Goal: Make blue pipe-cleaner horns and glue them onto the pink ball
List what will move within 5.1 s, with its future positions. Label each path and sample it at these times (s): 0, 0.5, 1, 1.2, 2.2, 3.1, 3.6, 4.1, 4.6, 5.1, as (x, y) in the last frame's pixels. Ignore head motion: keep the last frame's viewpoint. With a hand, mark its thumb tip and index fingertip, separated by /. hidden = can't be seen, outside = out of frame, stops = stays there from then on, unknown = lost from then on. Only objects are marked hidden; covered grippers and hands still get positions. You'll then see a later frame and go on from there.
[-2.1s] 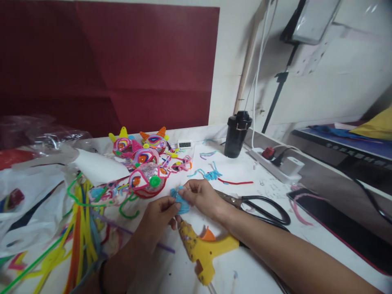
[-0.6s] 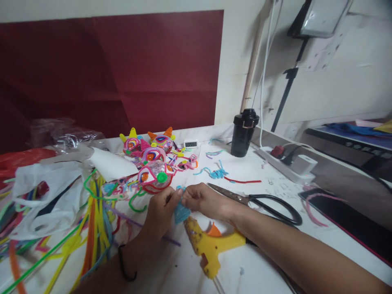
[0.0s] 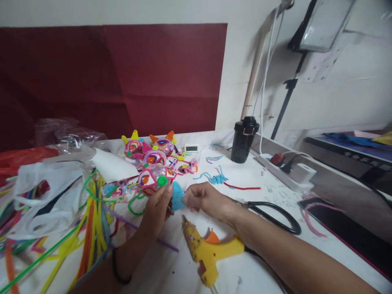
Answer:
blue pipe-cleaner horn: (178, 198) (182, 188) stops
left hand: (172, 187)/(172, 203) (176, 197)/(176, 205) (178, 194)/(178, 203) (179, 193)/(178, 193) (176, 193)/(176, 188) (177, 193)/(176, 190) (177, 193)/(177, 185) (177, 194)/(177, 181) (178, 195)/(178, 183) (179, 194)/(178, 179)
right hand: (178, 202)/(188, 206) (181, 190)/(191, 195) stops

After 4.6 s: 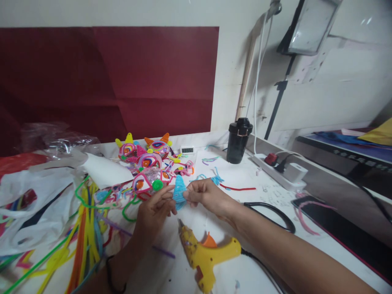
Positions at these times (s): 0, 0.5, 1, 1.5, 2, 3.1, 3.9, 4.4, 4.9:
blue pipe-cleaner horn: (179, 192) (179, 192) (179, 192) (178, 191) (180, 197) (179, 197) (178, 197) (180, 200) (178, 201)
left hand: (173, 199)/(174, 187) (174, 199)/(174, 183) (174, 200)/(175, 186) (176, 198)/(179, 207) (179, 199)/(180, 206) (177, 200)/(179, 203) (176, 199)/(178, 204) (178, 201)/(179, 209) (180, 200)/(177, 211)
right hand: (178, 196)/(189, 201) (178, 196)/(189, 201) (178, 196)/(191, 201) (179, 192)/(187, 198) (177, 195)/(188, 202) (177, 196)/(188, 203) (175, 196)/(181, 204) (175, 199)/(185, 206) (182, 195)/(177, 189)

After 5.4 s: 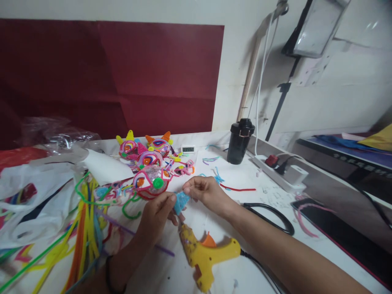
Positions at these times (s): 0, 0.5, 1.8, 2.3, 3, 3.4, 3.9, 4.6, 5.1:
blue pipe-cleaner horn: (181, 203) (181, 206) (160, 177) (131, 157) (160, 151) (185, 154) (188, 149) (180, 154) (161, 154)
blue pipe-cleaner horn: hidden hidden (181, 202) (181, 202) (181, 202) (181, 202) (178, 199) (156, 178) (136, 164)
left hand: (179, 196)/(180, 203) (179, 199)/(180, 206) (160, 186)/(162, 187) (132, 158)/(130, 167) (156, 160)/(151, 160) (181, 203)/(187, 201) (178, 204)/(183, 196) (162, 177)/(165, 179) (135, 165)/(133, 162)
right hand: (181, 191)/(185, 192) (179, 199)/(182, 194) (162, 173)/(168, 179) (165, 169)/(169, 172) (155, 155)/(167, 160) (182, 158)/(193, 162) (185, 154)/(198, 158) (179, 158)/(190, 160) (159, 157)/(166, 159)

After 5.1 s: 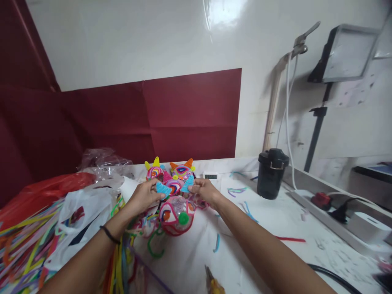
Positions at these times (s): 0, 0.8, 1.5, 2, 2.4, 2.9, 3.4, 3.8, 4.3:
blue pipe-cleaner horn: (187, 185) (185, 191) (185, 194) (185, 197) (185, 196) (186, 196) (186, 196) (185, 198) (186, 201)
blue pipe-cleaner horn: (163, 190) (166, 194) (165, 197) (164, 202) (162, 201) (163, 202) (160, 206) (159, 209) (160, 211)
left hand: (164, 195)/(162, 191) (167, 197)/(168, 186) (166, 199)/(162, 197) (165, 204)/(163, 202) (164, 204)/(160, 203) (163, 204)/(159, 204) (162, 210)/(158, 208) (162, 213)/(158, 211) (161, 214)/(158, 212)
right hand: (186, 188)/(192, 190) (182, 195)/(194, 197) (183, 199)/(197, 200) (183, 202)/(194, 205) (183, 201)/(192, 205) (184, 202)/(193, 206) (183, 201)/(195, 206) (183, 203)/(194, 207) (185, 205)/(193, 209)

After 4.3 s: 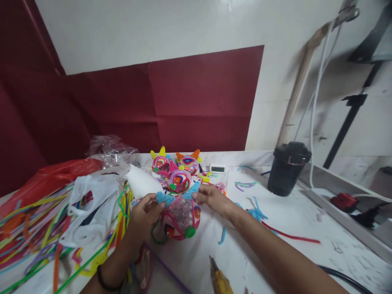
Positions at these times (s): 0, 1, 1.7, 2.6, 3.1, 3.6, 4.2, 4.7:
left hand: (166, 203)/(163, 201) (166, 206)/(165, 208) (165, 205)/(165, 204) (163, 203)/(159, 210) (163, 204)/(162, 210) unknown

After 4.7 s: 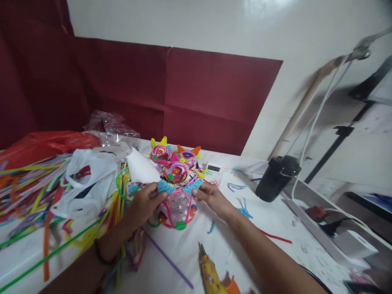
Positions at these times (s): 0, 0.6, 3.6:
blue pipe-cleaner horn: (193, 187) (194, 185) (211, 200)
left hand: (167, 193)/(159, 199) (170, 192)/(169, 192) unknown
right hand: (192, 191)/(199, 199) (193, 190)/(200, 197) (210, 208)/(222, 214)

